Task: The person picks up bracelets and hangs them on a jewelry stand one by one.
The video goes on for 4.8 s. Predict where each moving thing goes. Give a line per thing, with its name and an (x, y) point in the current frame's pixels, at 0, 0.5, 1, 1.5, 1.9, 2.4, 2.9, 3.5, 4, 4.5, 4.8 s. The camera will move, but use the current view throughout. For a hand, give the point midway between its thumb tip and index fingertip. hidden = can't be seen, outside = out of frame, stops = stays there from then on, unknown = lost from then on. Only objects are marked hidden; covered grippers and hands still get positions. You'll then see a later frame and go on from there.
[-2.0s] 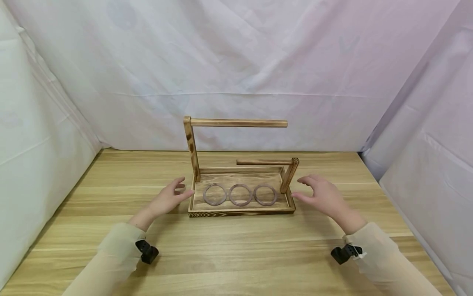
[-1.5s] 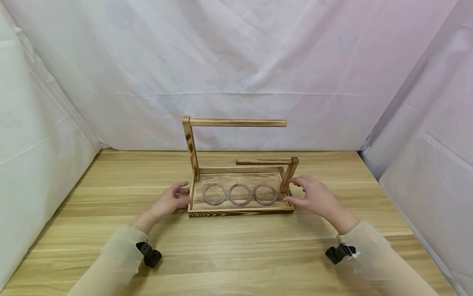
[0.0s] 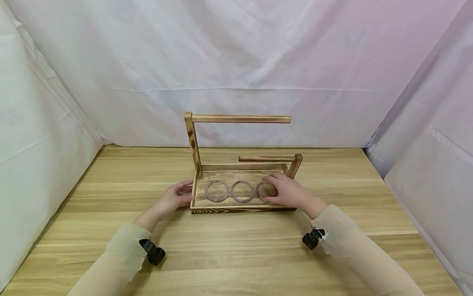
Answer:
translucent pale purple bangle: (267, 192) (267, 192) (266, 190) (265, 190) (265, 190) (265, 189) (266, 188) (268, 186) (269, 184) (270, 181) (271, 177)
right hand: (264, 191) (261, 193) (259, 193) (259, 194) (259, 193) (259, 191) (259, 190) (260, 190) (262, 187) (264, 183) (266, 179)

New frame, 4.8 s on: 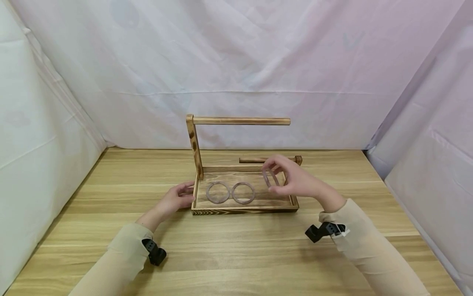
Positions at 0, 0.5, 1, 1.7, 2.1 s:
translucent pale purple bangle: (271, 178) (272, 171) (278, 164) (287, 154) (291, 149)
right hand: (266, 180) (269, 170) (276, 161) (287, 148) (291, 143)

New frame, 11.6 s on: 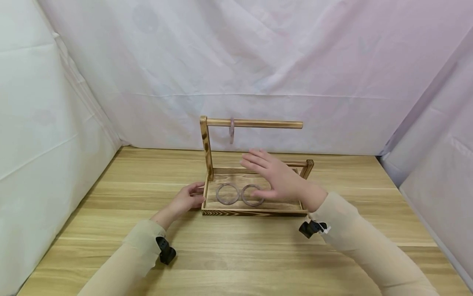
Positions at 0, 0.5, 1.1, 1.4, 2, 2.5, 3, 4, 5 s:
right hand: (244, 178) (247, 197) (248, 195) (247, 193) (245, 195) (244, 198) (244, 199) (245, 194) (238, 196)

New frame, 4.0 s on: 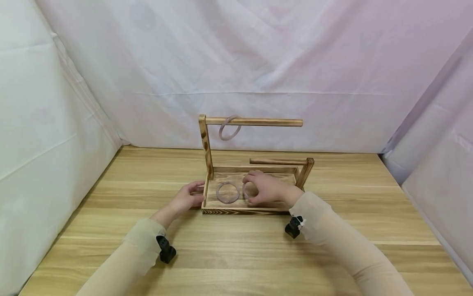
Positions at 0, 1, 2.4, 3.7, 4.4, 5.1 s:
translucent pale purple bangle: (251, 191) (245, 191) (252, 181) (282, 157) (297, 148) (307, 140)
right hand: (245, 192) (238, 195) (247, 184) (280, 152) (298, 143) (307, 135)

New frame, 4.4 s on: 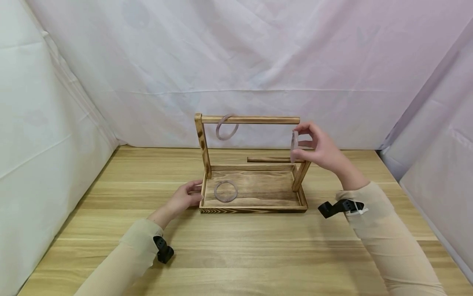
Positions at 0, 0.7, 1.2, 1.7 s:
translucent pale purple bangle: (294, 146) (304, 138) (305, 132) (305, 129)
right hand: (295, 140) (305, 133) (306, 126) (305, 122)

